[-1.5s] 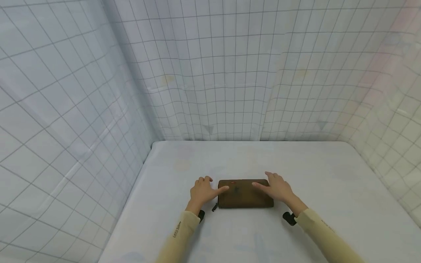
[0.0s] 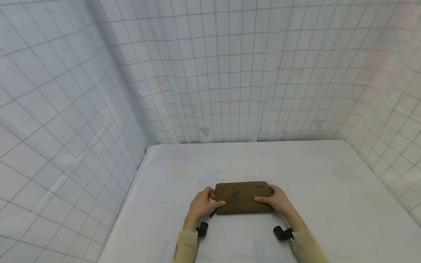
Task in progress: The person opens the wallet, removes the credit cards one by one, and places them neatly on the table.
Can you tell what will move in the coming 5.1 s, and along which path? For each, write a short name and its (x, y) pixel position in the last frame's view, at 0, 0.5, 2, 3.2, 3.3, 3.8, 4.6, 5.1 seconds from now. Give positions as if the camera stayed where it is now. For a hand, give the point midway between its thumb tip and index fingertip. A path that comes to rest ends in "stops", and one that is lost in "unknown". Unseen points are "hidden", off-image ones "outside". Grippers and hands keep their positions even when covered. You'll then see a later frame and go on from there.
left hand: (213, 198) (212, 199) (211, 206) (205, 203) (205, 203) (206, 200) (204, 201) (202, 200)

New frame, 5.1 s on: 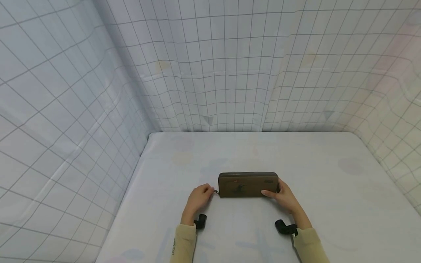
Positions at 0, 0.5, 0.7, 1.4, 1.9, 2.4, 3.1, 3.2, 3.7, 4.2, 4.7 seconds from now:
left hand: (205, 192) (206, 191) (206, 190) (205, 189) (206, 186) (206, 184) (208, 177) (210, 177) (214, 177) (217, 178) (224, 178)

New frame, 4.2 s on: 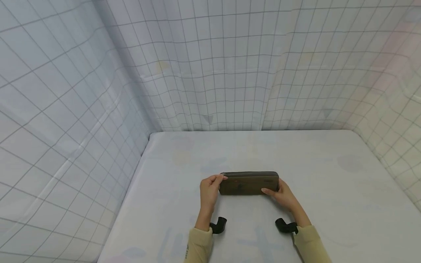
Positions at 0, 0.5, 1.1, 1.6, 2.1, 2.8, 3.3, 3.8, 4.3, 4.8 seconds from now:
left hand: (217, 176) (224, 176) (235, 175) (244, 175) (254, 175) (265, 175) (268, 175) (263, 178) (264, 182) (260, 187)

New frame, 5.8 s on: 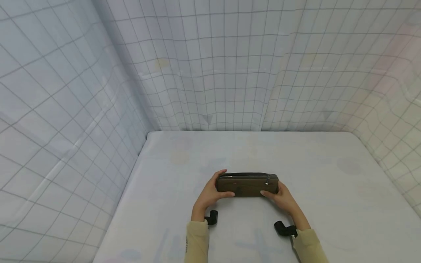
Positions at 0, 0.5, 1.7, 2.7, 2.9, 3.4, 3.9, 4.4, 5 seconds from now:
right hand: (255, 186) (255, 187) (268, 179) (259, 182) (260, 182) (265, 180) (267, 178) (268, 180) (273, 180)

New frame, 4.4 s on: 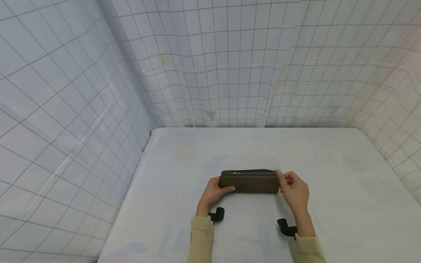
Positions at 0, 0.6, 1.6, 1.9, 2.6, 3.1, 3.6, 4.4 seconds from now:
right hand: (272, 176) (276, 177) (274, 176) (275, 176) (274, 177) (277, 182) (276, 186) (277, 196)

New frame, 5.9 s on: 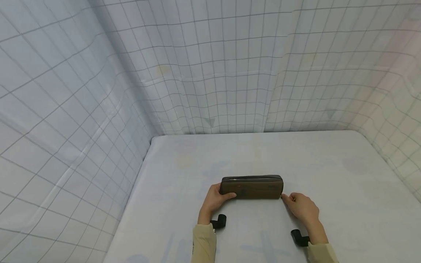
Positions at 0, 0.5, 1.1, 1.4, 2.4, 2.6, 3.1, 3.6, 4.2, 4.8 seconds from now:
left hand: (229, 191) (228, 191) (229, 191) (228, 191) (227, 189) (221, 180) (224, 178) (224, 179) (223, 182) (222, 184)
right hand: (280, 202) (281, 192) (267, 174) (262, 179) (263, 178) (263, 178) (262, 177) (264, 179) (267, 185) (269, 191)

